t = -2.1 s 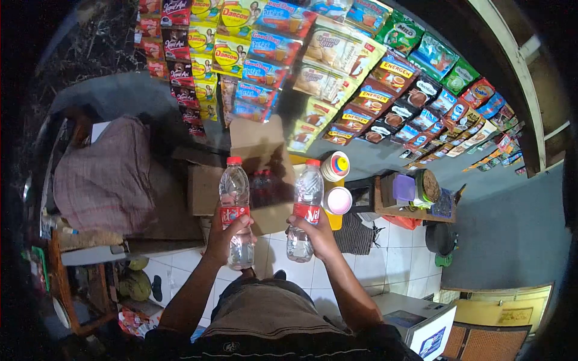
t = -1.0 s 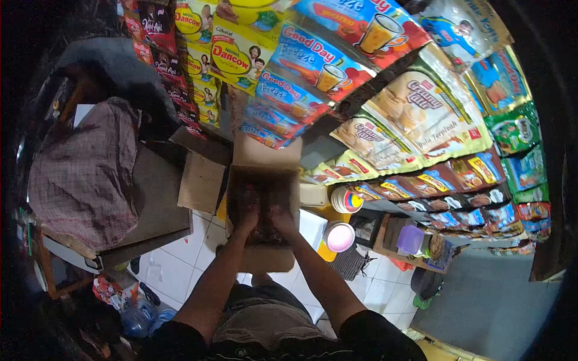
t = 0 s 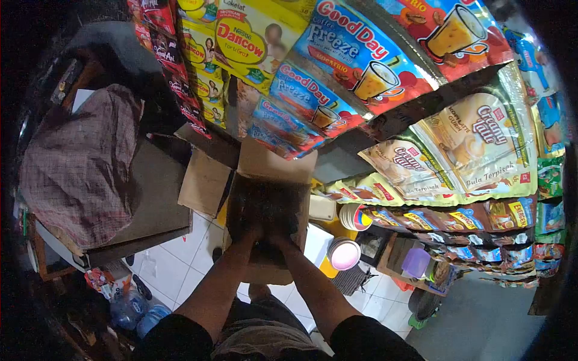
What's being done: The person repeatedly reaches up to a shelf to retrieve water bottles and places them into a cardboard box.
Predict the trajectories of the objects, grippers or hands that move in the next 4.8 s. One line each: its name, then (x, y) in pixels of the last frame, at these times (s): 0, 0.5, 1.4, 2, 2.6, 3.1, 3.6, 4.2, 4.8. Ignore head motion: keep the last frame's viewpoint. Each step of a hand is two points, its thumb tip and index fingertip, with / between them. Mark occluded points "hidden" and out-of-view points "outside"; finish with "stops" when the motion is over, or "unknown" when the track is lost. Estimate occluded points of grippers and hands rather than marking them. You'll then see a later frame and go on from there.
left hand: (262, 227)/(260, 216) (262, 236)/(263, 224) (191, 328)/(195, 313) outside unknown
right hand: (264, 227)/(269, 215) (258, 238)/(263, 219) (251, 358)/(274, 339) outside unknown

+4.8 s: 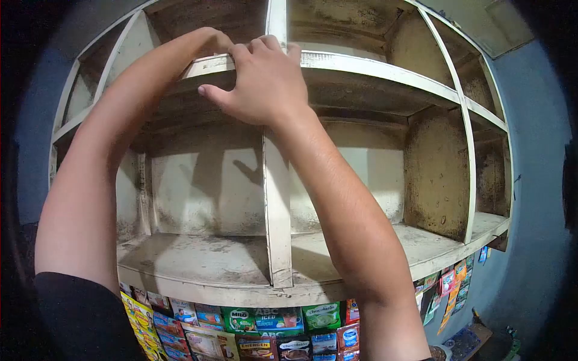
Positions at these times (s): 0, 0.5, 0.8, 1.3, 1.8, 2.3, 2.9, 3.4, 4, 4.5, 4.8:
clear water bottle with red label: (226, 49) (236, 42) (229, 44) (224, 43) (223, 40) (174, 5) (77, 136) (74, 128) (246, 64) (257, 73) (255, 75)
clear water bottle with red label: (199, 62) (199, 62) (199, 62) (199, 62) (199, 62) (199, 62) (199, 62) (199, 62) (199, 62) (199, 62) (213, 46)
left hand: (234, 59)/(230, 56) (226, 70)/(225, 67) (226, 67)/(225, 66) (223, 64)/(223, 64) (223, 63)/(225, 62) outside (62, 166)/(71, 111) (58, 135)/(70, 117) (192, 70)/(185, 63) (207, 61)/(197, 49) (223, 65)/(217, 63)
right hand: (214, 89)/(236, 50) (213, 86)/(234, 49) (214, 85)/(234, 49) (215, 84)/(240, 50) (219, 79)/(240, 52) (214, 78)/(235, 48) (89, 100)/(110, 111) (67, 97)/(110, 94) (216, 56)/(250, 63) (229, 69)/(256, 56) (228, 76)/(259, 54)

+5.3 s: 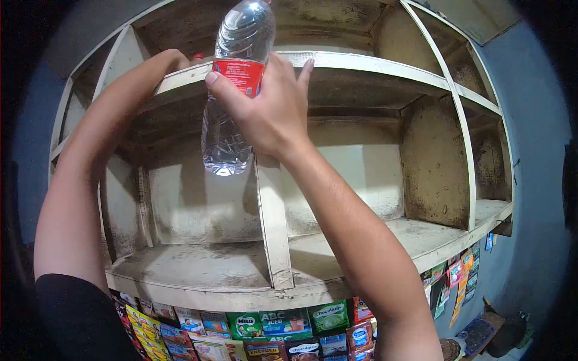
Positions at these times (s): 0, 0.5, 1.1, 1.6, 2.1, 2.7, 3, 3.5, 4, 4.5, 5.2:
clear water bottle with red label: (238, 83) (238, 84) (237, 85) (237, 84) (235, 83) (206, 68) (64, 191) hidden hidden hidden hidden
clear water bottle with red label: (197, 60) (199, 59) hidden hidden hidden (143, 15) (77, 120) (77, 346) hidden hidden hidden
left hand: (199, 78)/(195, 77) (198, 78)/(193, 77) (207, 84)/(204, 83) (202, 89)/(199, 87) (192, 85)/(195, 75) (100, 41)/(104, 25) (33, 159)/(50, 128) unknown
right hand: (212, 84)/(250, 63) (213, 82)/(248, 63) (210, 86)/(245, 61) (212, 84)/(245, 61) (207, 90)/(244, 58) (181, 57)/(205, 64) (25, 156)/(94, 149) unknown

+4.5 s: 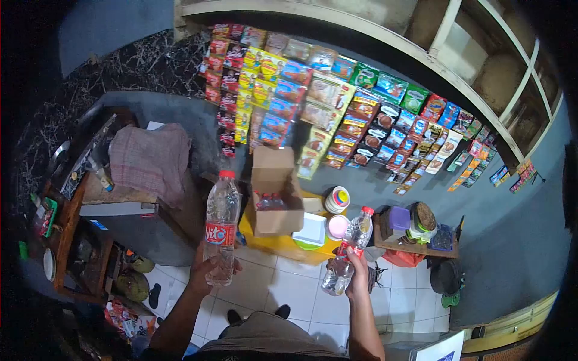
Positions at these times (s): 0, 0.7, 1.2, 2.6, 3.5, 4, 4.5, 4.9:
clear water bottle with red label: (349, 252) (284, 253) (352, 255) (299, 186) (286, 196) hidden hidden hidden
clear water bottle with red label: (221, 228) (194, 235) (254, 220) (247, 188) (271, 208) hidden hidden hidden
left hand: (216, 260)/(219, 231) (186, 262)/(191, 234) (255, 240)/(250, 225) (248, 199)/(247, 194) (278, 217)/(276, 208) (279, 218)/(277, 209) (276, 208)/(274, 200) (232, 206)/(232, 194)
right hand: (351, 249)/(344, 244) (277, 253)/(279, 247) (349, 252)/(346, 249) (297, 182)/(304, 185) (281, 197)/(284, 192) (279, 206)/(282, 201) (280, 198)/(282, 194) (289, 186)/(295, 169)

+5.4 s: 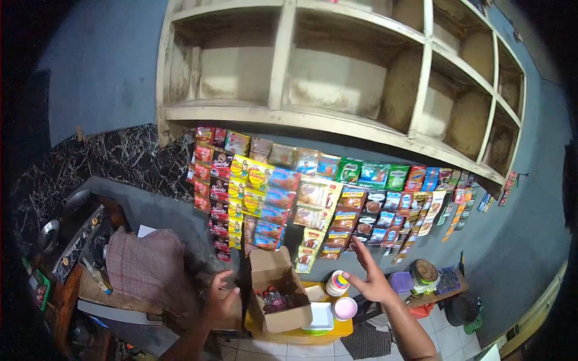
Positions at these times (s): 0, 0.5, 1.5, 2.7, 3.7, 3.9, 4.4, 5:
clear water bottle with red label: hidden (372, 0) (372, 0) outside (369, 7) (376, 0) (403, 24) (436, 58)
left hand: (238, 290)/(231, 272) (300, 345)/(299, 319) (350, 112)/(349, 90) (346, 5)/outside (362, 11)/outside (370, 2)/outside (396, 23)/(379, 10) (362, 20)/(353, 15)
right hand: (344, 276)/(356, 240) (408, 325)/(398, 301) (424, 139)/(433, 105) (391, 38)/(406, 29) (396, 36)/(406, 27) (398, 33)/(406, 23) (408, 12)/(387, 10) (439, 46)/(425, 50)

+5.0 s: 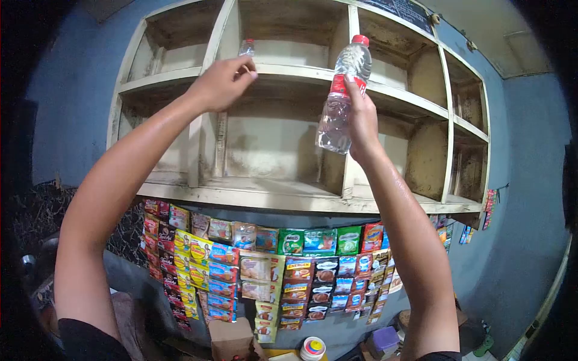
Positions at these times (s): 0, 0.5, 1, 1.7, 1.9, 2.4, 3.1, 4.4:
clear water bottle with red label: (344, 94) (347, 116) (330, 125) (337, 128) (339, 127) (329, 126) (299, 144) (341, 360)
clear water bottle with red label: (247, 51) (247, 51) (250, 49) (257, 47) (272, 51) (274, 58) (236, 68) outside
left hand: (255, 75)/(250, 73) (246, 53)/(239, 50) (257, 62)/(247, 56) (256, 60)/(247, 48) (265, 64)/(261, 55) (270, 64)/(267, 59) (243, 50)/(244, 50) outside
right hand: (348, 78)/(337, 88) (349, 101)/(338, 109) (326, 126)/(316, 128) (331, 127)/(321, 128) (333, 125)/(322, 126) (334, 123)/(323, 126) (320, 134)/(301, 147) (346, 360)/(337, 360)

